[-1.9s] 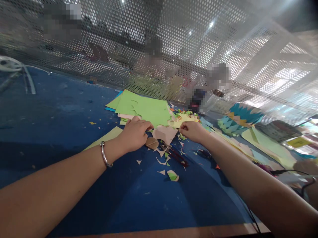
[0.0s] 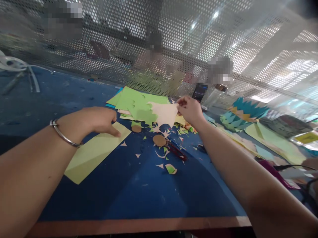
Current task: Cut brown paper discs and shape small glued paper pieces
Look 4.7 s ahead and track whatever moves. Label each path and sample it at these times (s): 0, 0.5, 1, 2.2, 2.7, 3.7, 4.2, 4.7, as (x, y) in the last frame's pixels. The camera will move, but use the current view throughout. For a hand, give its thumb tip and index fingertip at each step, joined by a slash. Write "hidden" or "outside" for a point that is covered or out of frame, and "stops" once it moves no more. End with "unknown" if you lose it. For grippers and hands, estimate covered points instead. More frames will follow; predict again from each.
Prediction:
pale pink paper with cutouts: (165, 113) (167, 119) stops
long yellow paper sheet: (95, 153) (97, 147) (116, 148) (139, 168) (140, 170) (140, 173) (140, 175) (141, 178)
left hand: (119, 133)/(112, 125) (118, 129)/(118, 129) (140, 133)/(140, 129) (161, 146)/(158, 146) (163, 149)/(159, 148) (164, 145)/(161, 152) (166, 150)/(163, 154) (167, 151)/(164, 156)
right hand: (179, 107)/(177, 104) (179, 129)/(180, 128) (188, 161)/(190, 161) (172, 149)/(173, 151) (172, 150)/(174, 152) (173, 150)/(175, 154) (172, 150)/(175, 156) (172, 151)/(176, 157)

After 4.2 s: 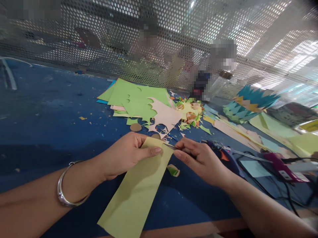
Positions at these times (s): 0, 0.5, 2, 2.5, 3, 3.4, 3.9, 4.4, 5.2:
long yellow paper sheet: (138, 187) (139, 190) (141, 197) (139, 198) (146, 197) (149, 197) (149, 200) stops
scissors with dark red handles: (178, 149) (178, 150) (177, 153) (177, 154) (179, 154) (178, 154) (178, 155) stops
left hand: (167, 153)/(163, 157) (168, 155)/(165, 159) (170, 163)/(169, 164) (169, 165)/(168, 167) (168, 160)/(170, 165) (170, 161)/(171, 166) (172, 164)/(171, 170) (173, 166)/(171, 174) (174, 169)/(171, 176)
right hand: (174, 152)/(178, 157) (174, 153)/(178, 158) (172, 156)/(178, 162) (173, 157)/(179, 164) (175, 157)/(182, 164) (174, 158)/(179, 164) (173, 158)/(180, 165) (173, 159)/(180, 166) (172, 161)/(179, 166)

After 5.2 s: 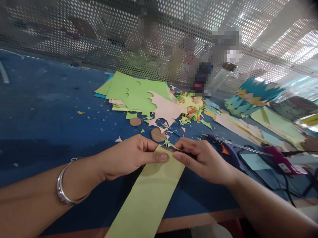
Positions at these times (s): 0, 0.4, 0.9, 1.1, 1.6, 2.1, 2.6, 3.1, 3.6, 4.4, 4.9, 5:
long yellow paper sheet: (150, 195) (149, 196) (145, 198) (136, 192) (101, 152) stops
scissors with dark red handles: (177, 150) (177, 150) (177, 151) (179, 150) (178, 154) (179, 159) (184, 146) (188, 164) stops
thin yellow paper strip: hidden hidden hidden (181, 150) (179, 152) (174, 152) (162, 127) (173, 127) (179, 137) (174, 146) stops
left hand: (175, 162)/(172, 169) (176, 163)/(171, 171) (176, 167)/(168, 172) (165, 157)/(164, 163) (164, 135)/(163, 123) (174, 149)/(179, 147) (163, 127)/(160, 120) (175, 137)/(169, 130) (185, 149)/(178, 142) (182, 148)/(177, 148) (186, 152)/(180, 153) (187, 151)/(179, 152)
right hand: (173, 154)/(179, 160) (173, 155)/(179, 160) (172, 155)/(176, 160) (174, 152)/(179, 159) (172, 158)/(178, 160) (172, 167)/(180, 163) (179, 147)/(186, 146) (182, 152)/(179, 144) (176, 158)/(166, 159) (179, 145)/(177, 145) (175, 146)/(180, 144) (176, 145)/(181, 141)

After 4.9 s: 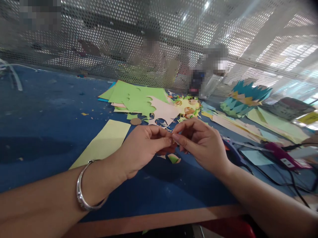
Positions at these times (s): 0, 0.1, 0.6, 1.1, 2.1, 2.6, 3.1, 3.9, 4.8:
thin yellow paper strip: (172, 134) (173, 133) (173, 134) (174, 134) (164, 124) (160, 120) (160, 122) (167, 129) (175, 138)
thin blue paintbrush: (178, 136) (178, 136) (178, 136) (178, 136) (178, 136) (177, 132) (185, 132) (187, 121) (196, 121)
left hand: (183, 139)/(177, 142) (183, 138)/(177, 142) (186, 143)/(179, 145) (185, 143)/(178, 148) (171, 131)/(163, 121) (168, 126)/(161, 122) (168, 128)/(162, 125) (179, 134)/(169, 131) (178, 127)/(175, 140)
right hand: (173, 135)/(177, 134) (173, 134)/(178, 131) (173, 135)/(178, 131) (173, 135)/(177, 132) (183, 129)/(185, 127) (184, 134)/(178, 133) (187, 137)/(185, 135) (187, 119)/(190, 120) (191, 121)/(193, 122)

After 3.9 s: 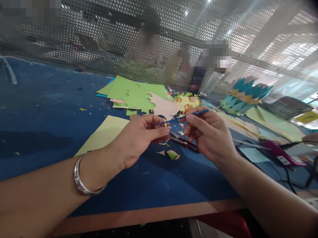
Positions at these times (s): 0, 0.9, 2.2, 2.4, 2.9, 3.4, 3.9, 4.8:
thin yellow paper strip: (166, 125) (174, 133) (168, 140) (167, 140) (167, 142) (165, 142) (164, 143) (166, 134)
thin blue paintbrush: (186, 117) (195, 117) (196, 129) (197, 130) (195, 132) stops
left hand: (178, 130)/(169, 127) (178, 123)/(174, 135) (176, 136)/(169, 139) (176, 135)/(169, 140) (172, 138)/(167, 139) (172, 134)/(166, 140) (170, 140)/(165, 140) (169, 136)/(166, 130)
right hand: (187, 115)/(190, 117) (191, 117)/(193, 118) (184, 126)/(187, 135) (185, 126)/(187, 137) (183, 129)/(187, 141) (182, 132)/(186, 140) stops

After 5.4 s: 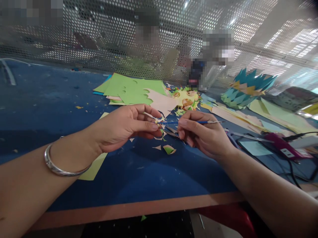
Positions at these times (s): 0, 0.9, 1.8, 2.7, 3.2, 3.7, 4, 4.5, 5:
thin yellow paper strip: (158, 122) (157, 122) (155, 119) (157, 127) (157, 140) (152, 142) stops
thin blue paintbrush: (190, 122) (198, 119) (199, 121) (195, 116) (190, 112) (169, 129) (169, 129) hidden hidden
small folded green and pink paper piece: (169, 149) (169, 149) (169, 149) (169, 149) (169, 149) (170, 149) (168, 143) (167, 135) (168, 130)
left hand: (162, 126)/(161, 118) (163, 124)/(153, 116) (161, 121)/(157, 119) (161, 131)/(157, 130) (157, 141)/(158, 140) (155, 130)/(155, 130) (164, 129)/(160, 131) (168, 127)/(168, 125) (167, 129)/(167, 121)
right hand: (178, 121)/(182, 131) (182, 117)/(189, 129) (187, 117)/(192, 131) (182, 123)/(189, 130) (181, 127)/(189, 133) (171, 148)/(175, 146) (175, 147)/(172, 151) (178, 137)/(168, 137) (178, 129)/(174, 126)

